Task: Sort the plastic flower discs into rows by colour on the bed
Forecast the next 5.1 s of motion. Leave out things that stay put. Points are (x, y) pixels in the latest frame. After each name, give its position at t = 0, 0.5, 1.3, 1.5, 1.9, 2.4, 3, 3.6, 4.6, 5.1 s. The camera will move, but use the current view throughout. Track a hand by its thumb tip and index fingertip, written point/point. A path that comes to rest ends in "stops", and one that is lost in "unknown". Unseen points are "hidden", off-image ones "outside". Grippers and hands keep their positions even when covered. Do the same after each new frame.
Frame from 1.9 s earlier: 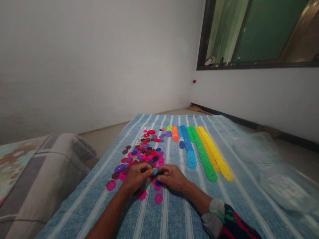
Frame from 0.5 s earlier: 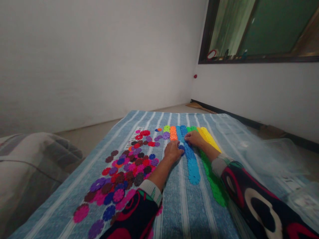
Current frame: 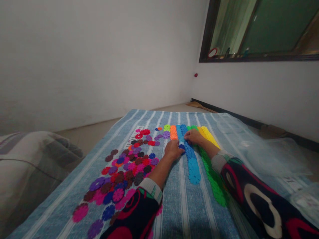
left hand: (183, 151)/(180, 148) (183, 151)/(180, 147) (183, 151)/(181, 147) (183, 151)/(180, 147) (178, 146)/(176, 142) (123, 171)/(124, 170) (120, 199)/(114, 201) (116, 206)/(113, 202) (111, 209)/(104, 210) (119, 197)/(117, 199)
right hand: (187, 140)/(185, 141) (186, 140)/(185, 141) (184, 139)/(181, 140) (186, 137)/(183, 138) (186, 147)/(184, 148) (160, 198)/(158, 204) (159, 199)/(157, 204) (159, 200)/(157, 204) (160, 201)/(157, 204) (152, 210)/(156, 206)

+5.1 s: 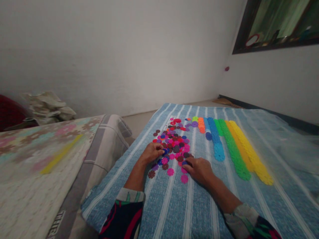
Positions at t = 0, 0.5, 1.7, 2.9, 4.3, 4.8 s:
dark blue flower disc: (184, 163) (184, 160) (208, 134) (209, 137) stops
dark blue flower disc: (165, 152) (175, 154) (208, 133) (208, 136) stops
left hand: (164, 152)/(163, 154) (174, 154)/(173, 155) (164, 144)/(163, 147) (160, 156)/(157, 157) (165, 159)/(162, 158) (165, 162)/(163, 161)
right hand: (184, 165)/(186, 165) (185, 160)/(187, 163) (212, 137)/(211, 137) (185, 167)/(184, 170) stops

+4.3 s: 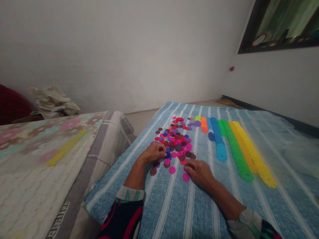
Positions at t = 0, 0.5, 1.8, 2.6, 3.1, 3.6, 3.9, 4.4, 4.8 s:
dark blue flower disc: (167, 155) (169, 159) (183, 158) (211, 134) (211, 136) stops
dark blue flower disc: hidden hidden hidden hidden (168, 150) (168, 150) (168, 152) (170, 150) (184, 157)
left hand: (167, 156)/(164, 155) (167, 160)/(165, 158) (182, 162)/(178, 160) (168, 144)/(165, 147) (164, 145)/(162, 148) (167, 152)/(169, 151) (166, 155)/(166, 153) (169, 153)/(167, 151) (184, 158)/(182, 158)
right hand: (186, 167)/(185, 170) (187, 167)/(186, 170) (184, 161)/(181, 163) (213, 136)/(211, 138) (212, 138)/(214, 139) (201, 147)/(202, 148) (184, 161)/(181, 161) (183, 161)/(179, 162) (185, 157)/(184, 160)

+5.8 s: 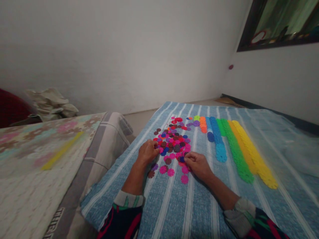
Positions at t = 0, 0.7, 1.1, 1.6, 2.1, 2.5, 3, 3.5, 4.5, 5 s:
dark blue flower disc: (182, 159) (181, 159) (183, 155) (185, 154) (210, 135) (210, 136) (211, 138) stops
dark blue flower disc: (164, 152) (166, 150) (181, 153) (185, 154) (210, 135) (210, 136) stops
dark blue flower disc: hidden hidden hidden hidden hidden (162, 152) (162, 152) (162, 153) (187, 154) (188, 153)
left hand: (159, 150)/(158, 150) (166, 149)/(165, 152) (179, 151)/(178, 156) (185, 156)/(183, 160) (172, 148)/(171, 151) (163, 144)/(162, 149) (156, 153)/(155, 157) (164, 154)/(161, 156) (180, 149)/(185, 142) (175, 147)/(175, 146)
right hand: (185, 159)/(185, 163) (184, 160)/(185, 163) (185, 155)/(184, 158) (186, 153)/(185, 155) (213, 136)/(211, 137) (213, 137)/(210, 137) (196, 151)/(194, 153) (185, 163)/(182, 166) (189, 153)/(189, 156) (189, 153)/(190, 155)

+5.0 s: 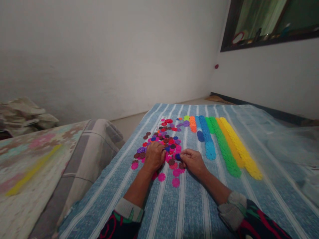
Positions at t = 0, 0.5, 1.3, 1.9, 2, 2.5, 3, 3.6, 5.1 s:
dark blue flower disc: (178, 157) (178, 157) (179, 155) (200, 137) stops
dark blue flower disc: (167, 149) (167, 150) (178, 155) (200, 137) stops
left hand: (165, 151)/(166, 149) (168, 149)/(169, 150) (177, 152)/(176, 159) (172, 152)/(173, 159) (172, 151)/(172, 158) (162, 147)/(164, 151) (164, 148)/(169, 145) (167, 148)/(167, 149) (170, 147)/(168, 146)
right hand: (179, 156)/(180, 158) (179, 156)/(180, 159) (180, 153)/(180, 155) (203, 136)/(201, 137) (203, 137)/(201, 137) (203, 136)/(202, 136) (178, 156)/(177, 160) stops

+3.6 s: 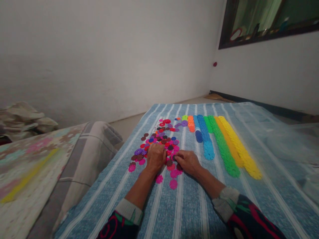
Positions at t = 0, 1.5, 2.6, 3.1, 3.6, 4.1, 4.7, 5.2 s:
dark blue flower disc: (170, 147) (169, 147) (180, 150) (180, 149) (179, 150) (182, 146) (199, 138) (199, 139)
dark blue flower disc: (173, 139) (173, 139) (173, 139) (174, 135) (179, 150) (183, 146) (199, 138) (199, 139)
left hand: (164, 149)/(165, 150) (168, 147)/(166, 147) (171, 139)/(174, 141) (173, 137)/(175, 137) (179, 149)/(178, 149) (177, 149)/(177, 148) (151, 140)/(152, 139) unknown
right hand: (176, 157)/(174, 161) (176, 157)/(174, 161) (180, 147)/(181, 150) (181, 147)/(182, 149) (181, 147)/(181, 149) (185, 144)/(184, 147) (200, 139)/(199, 139) (186, 143)/(185, 145)

